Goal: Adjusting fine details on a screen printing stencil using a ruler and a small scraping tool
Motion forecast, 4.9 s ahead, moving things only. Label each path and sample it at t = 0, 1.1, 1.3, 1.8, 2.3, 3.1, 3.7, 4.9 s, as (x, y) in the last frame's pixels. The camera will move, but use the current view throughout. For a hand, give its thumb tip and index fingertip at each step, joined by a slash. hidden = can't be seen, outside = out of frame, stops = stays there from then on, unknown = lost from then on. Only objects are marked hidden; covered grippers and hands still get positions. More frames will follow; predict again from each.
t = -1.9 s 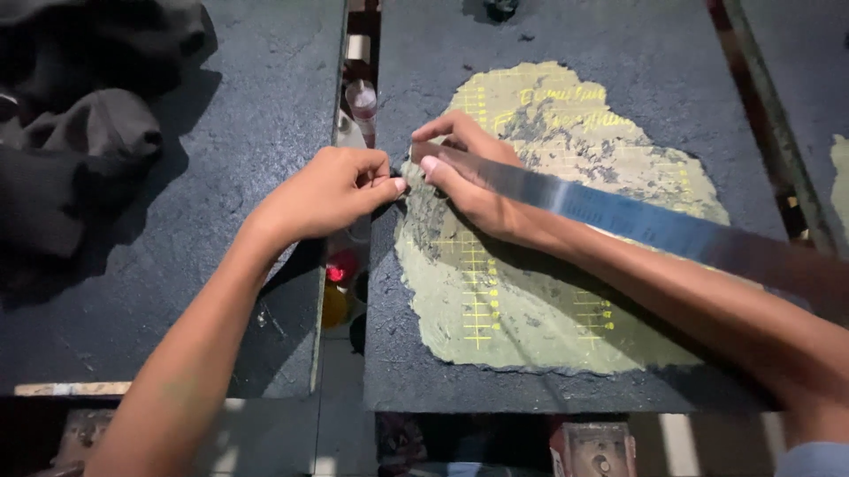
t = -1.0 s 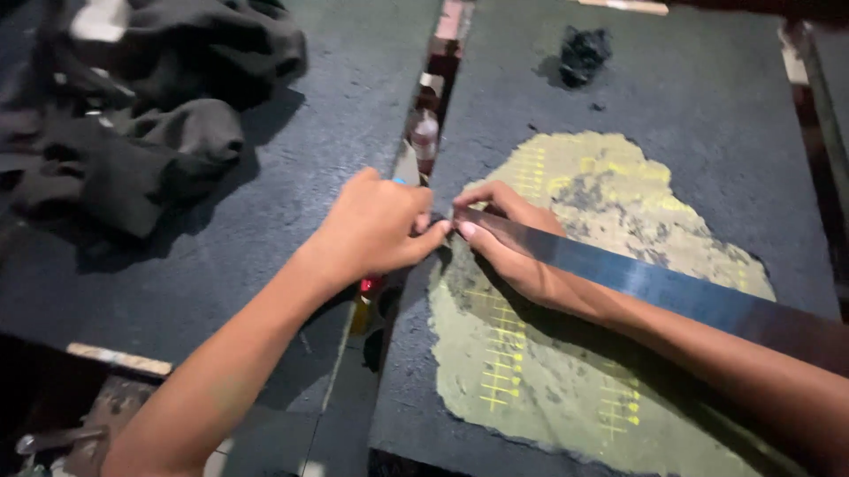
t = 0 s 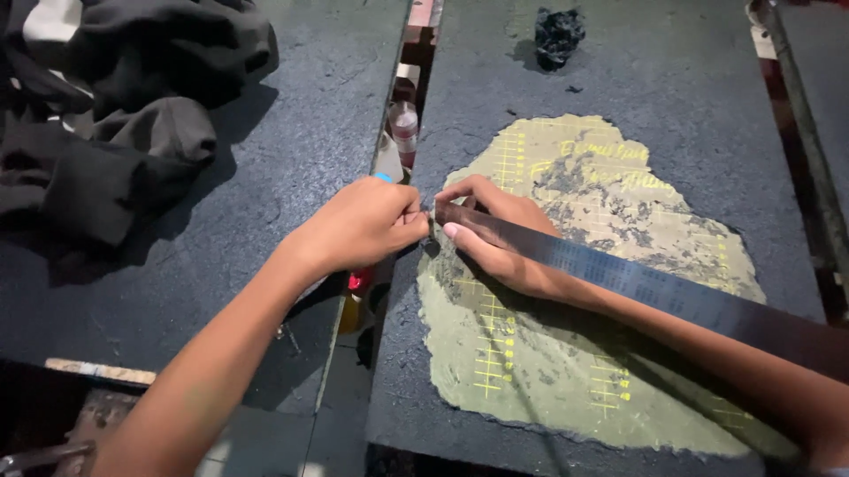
long steel ruler: (634, 280) (627, 268) (626, 276) (612, 287) (628, 289) (611, 301) (611, 275) (620, 269)
left hand: (418, 218)/(393, 228) (417, 215)/(394, 235) (416, 216)/(400, 237) stops
right hand: (450, 224)/(440, 198) (434, 238)/(432, 215) (436, 240)/(430, 214) (435, 236)/(426, 201) (443, 223)/(436, 182) (438, 225)/(438, 181) (444, 224)/(439, 200) (448, 226)/(437, 197)

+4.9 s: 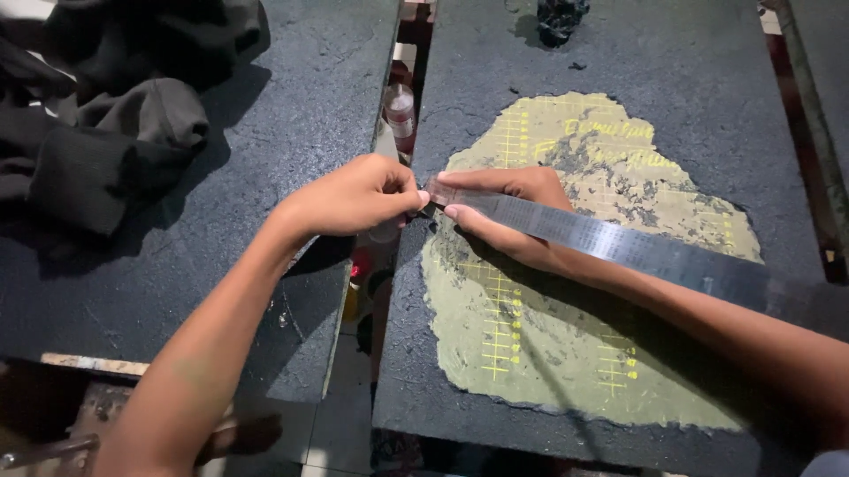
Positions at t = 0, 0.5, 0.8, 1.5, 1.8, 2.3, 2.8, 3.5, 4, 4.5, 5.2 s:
long steel ruler: (630, 248) (635, 246) (641, 237) (626, 234) (618, 215) (614, 184) (622, 195) (628, 204) (620, 201) (626, 197) (634, 219)
left hand: (418, 203)/(409, 223) (420, 202)/(407, 221) (421, 203)/(407, 224) (423, 204)/(406, 225) (421, 201)/(403, 223) (428, 171)/(385, 216) (433, 231)/(422, 220) (415, 210)/(425, 218) (437, 218)/(423, 219) (439, 238)/(439, 222) (440, 229)/(425, 222)
right hand: (453, 208)/(441, 179) (460, 209)/(445, 189) (457, 221)/(446, 200) (452, 211)/(445, 188) (456, 220)/(440, 200) (468, 180)/(457, 174) (478, 169)/(468, 152) (466, 180)/(460, 163) (468, 179)/(461, 165) (480, 167)/(470, 152) (512, 136)/(483, 137)

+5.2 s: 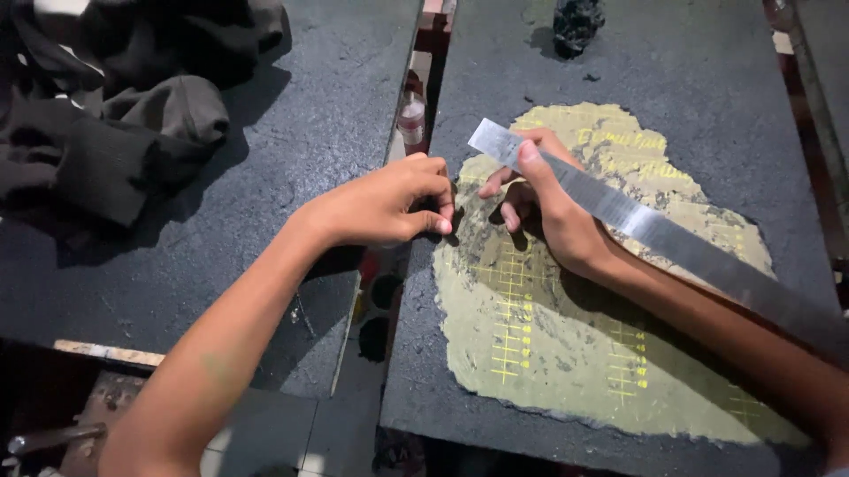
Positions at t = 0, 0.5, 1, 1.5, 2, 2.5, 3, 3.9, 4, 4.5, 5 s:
long steel ruler: (647, 227) (647, 226) (654, 234) (657, 232) (667, 235) (658, 236) (646, 226) (614, 234) (615, 222) (633, 273) (620, 239)
left hand: (453, 231)/(438, 224) (457, 233)/(433, 226) (455, 231)/(434, 226) (455, 232)/(436, 228) (466, 241)/(446, 230) (454, 238)/(444, 226) (441, 238)/(435, 222) (447, 185)/(411, 186) (450, 196)/(401, 210) (461, 211)/(409, 214) (428, 207)/(405, 214)
right hand: (529, 142)/(498, 143) (524, 143)/(497, 143) (517, 148)/(493, 146) (504, 159)/(491, 146) (498, 166)/(485, 150) (494, 171)/(483, 154) (491, 170)/(487, 166) (461, 218)/(471, 249) (463, 218)/(477, 252) (519, 156)/(506, 145) (476, 195)/(482, 194)

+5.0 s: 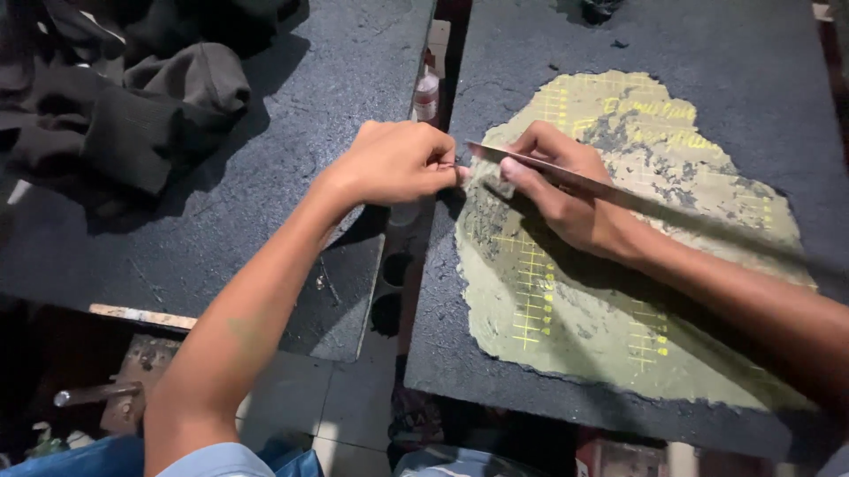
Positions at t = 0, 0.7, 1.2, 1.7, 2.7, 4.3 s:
long steel ruler: (650, 205) (655, 169) (644, 122) (647, 184) (649, 178) (708, 63)
left hand: (452, 176)/(429, 183) (456, 169)/(429, 171) (454, 170)/(432, 182) (455, 164)/(438, 185) (459, 166)/(436, 185) (450, 93)/(492, 66)
right hand: (504, 162)/(508, 161) (515, 154)/(510, 109) (491, 152)/(500, 147) (475, 152)/(483, 150) (477, 158)/(480, 155) (530, 122)/(537, 120)

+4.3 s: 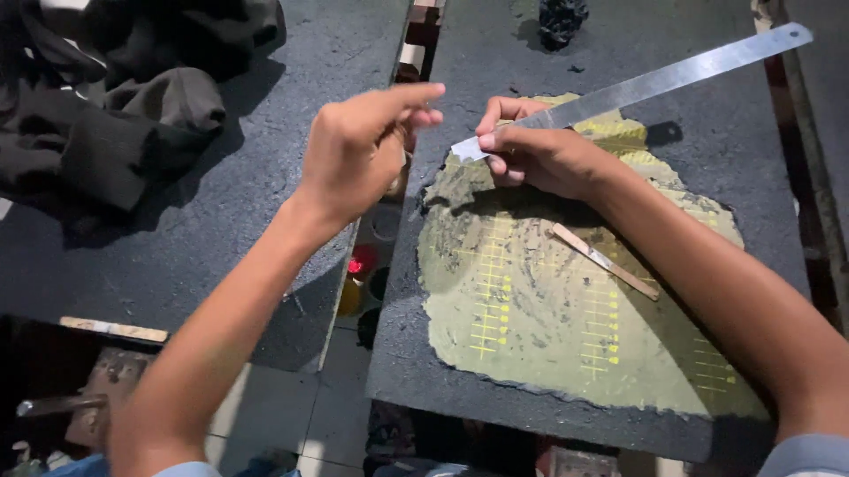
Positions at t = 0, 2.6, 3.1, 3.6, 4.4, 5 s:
long steel ruler: (634, 90) (624, 90) (623, 90) (616, 97) (609, 115) (588, 143)
left hand: (402, 116)/(437, 92) (599, 329)/(627, 335) unknown
right hand: (480, 143)/(487, 141) (483, 141)/(491, 140) (482, 140)/(490, 138) (486, 151)/(494, 146) (461, 158)/(468, 145) (431, 180)/(439, 171)

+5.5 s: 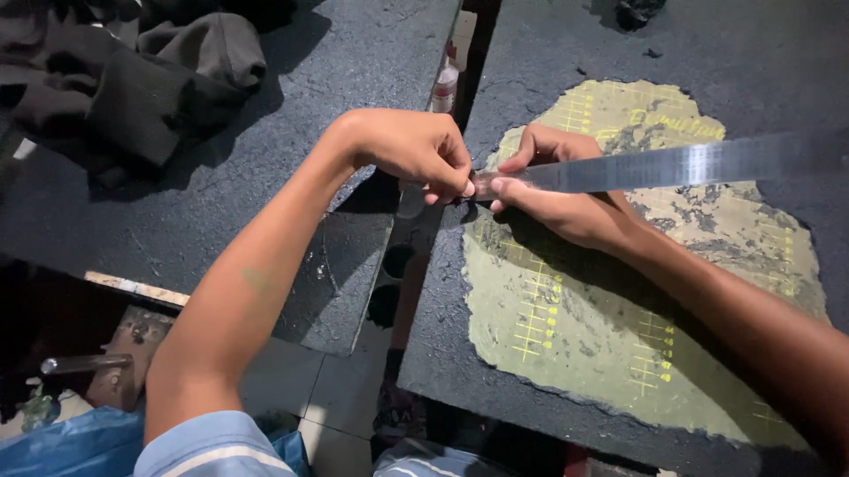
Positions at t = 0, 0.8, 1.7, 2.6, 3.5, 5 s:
long steel ruler: (667, 167) (660, 183) (655, 176) (652, 174) (694, 164) (635, 176)
left hand: (473, 192)/(449, 206) (471, 194)/(445, 206) (465, 194)/(442, 204) (465, 193)/(440, 203) (472, 202)/(489, 194) (448, 180)/(451, 203)
right hand: (491, 182)/(501, 174) (490, 180)/(497, 172) (493, 192)/(501, 179) (496, 201)/(507, 191) (548, 131)/(560, 130) (491, 206)/(507, 204)

